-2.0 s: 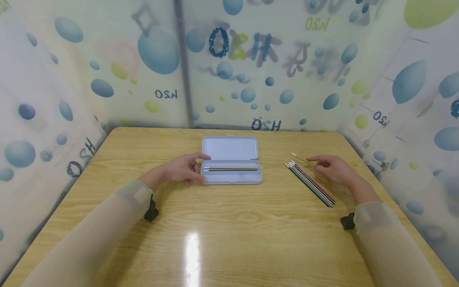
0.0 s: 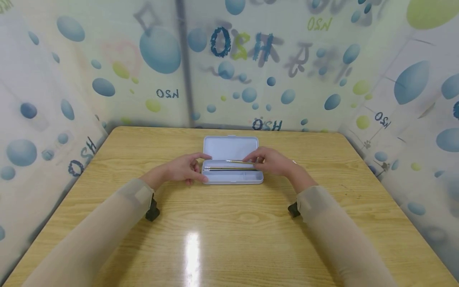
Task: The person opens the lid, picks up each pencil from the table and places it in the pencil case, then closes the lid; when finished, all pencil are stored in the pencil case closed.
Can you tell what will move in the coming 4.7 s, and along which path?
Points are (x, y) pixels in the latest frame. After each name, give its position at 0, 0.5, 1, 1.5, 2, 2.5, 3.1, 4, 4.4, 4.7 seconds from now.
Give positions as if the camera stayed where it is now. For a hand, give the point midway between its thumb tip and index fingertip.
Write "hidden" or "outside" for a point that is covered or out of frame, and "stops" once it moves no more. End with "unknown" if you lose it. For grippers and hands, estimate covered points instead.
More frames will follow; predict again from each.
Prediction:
yellow pencil: (250, 163) (242, 164) (233, 168) stops
right hand: (244, 164) (238, 165) (230, 167) (226, 167) (231, 166) (254, 164) (287, 166) (306, 173) stops

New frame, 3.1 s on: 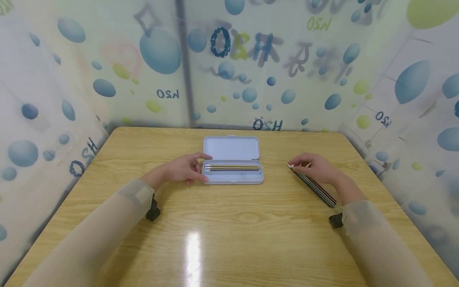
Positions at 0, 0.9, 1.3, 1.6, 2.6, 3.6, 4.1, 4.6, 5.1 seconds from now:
red pencil: (316, 183) (316, 183) (316, 183) (316, 181) (320, 174) (299, 161) (281, 161) (260, 161) (242, 165)
right hand: (287, 166) (306, 173) (305, 174) (305, 173) (309, 170) (292, 161) (274, 160) (255, 162) (239, 166)

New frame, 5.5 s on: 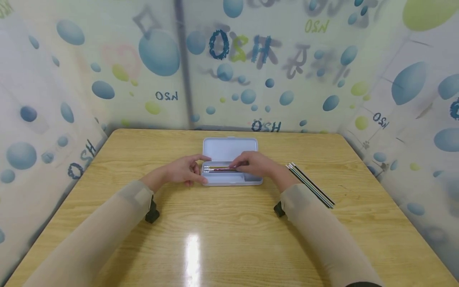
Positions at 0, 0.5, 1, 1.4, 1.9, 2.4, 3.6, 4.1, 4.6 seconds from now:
right hand: (230, 168) (226, 169) (229, 169) (225, 168) (239, 166) (267, 165) (302, 174) stops

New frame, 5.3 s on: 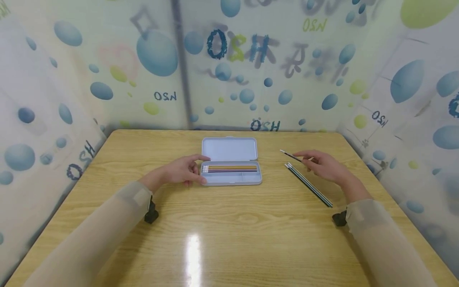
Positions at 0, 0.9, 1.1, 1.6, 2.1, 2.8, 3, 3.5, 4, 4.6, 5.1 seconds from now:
dark blue pencil: (304, 162) (264, 160) (257, 160) (240, 162) (230, 166) stops
right hand: (294, 158) (260, 161) (253, 161) (238, 163) (227, 166) (224, 168) (225, 168) (240, 167) (273, 166) (300, 174) (301, 176)

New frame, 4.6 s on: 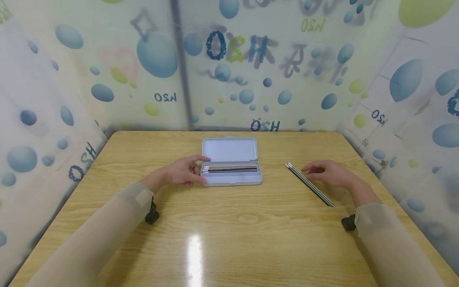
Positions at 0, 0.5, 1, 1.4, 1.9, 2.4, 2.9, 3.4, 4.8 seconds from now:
pale yellow pencil: (311, 183) (311, 183) (314, 180) (315, 176) (311, 168) (293, 161) (270, 162) (248, 163) (228, 167)
right hand: (300, 174) (301, 175) (302, 174) (304, 173) (304, 166) (286, 161) (262, 161) (244, 163) (221, 166)

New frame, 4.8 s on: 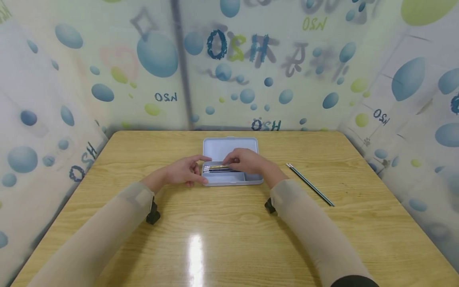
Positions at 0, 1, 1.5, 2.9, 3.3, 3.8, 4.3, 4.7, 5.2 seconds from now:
green pencil: (311, 184) (311, 184) (311, 184) (311, 184) (312, 184) (315, 179) (315, 178) (315, 177) (311, 165)
right hand: (222, 166) (251, 165) (271, 166) (301, 177) (301, 177) (304, 173) (302, 174) (303, 172) (303, 165)

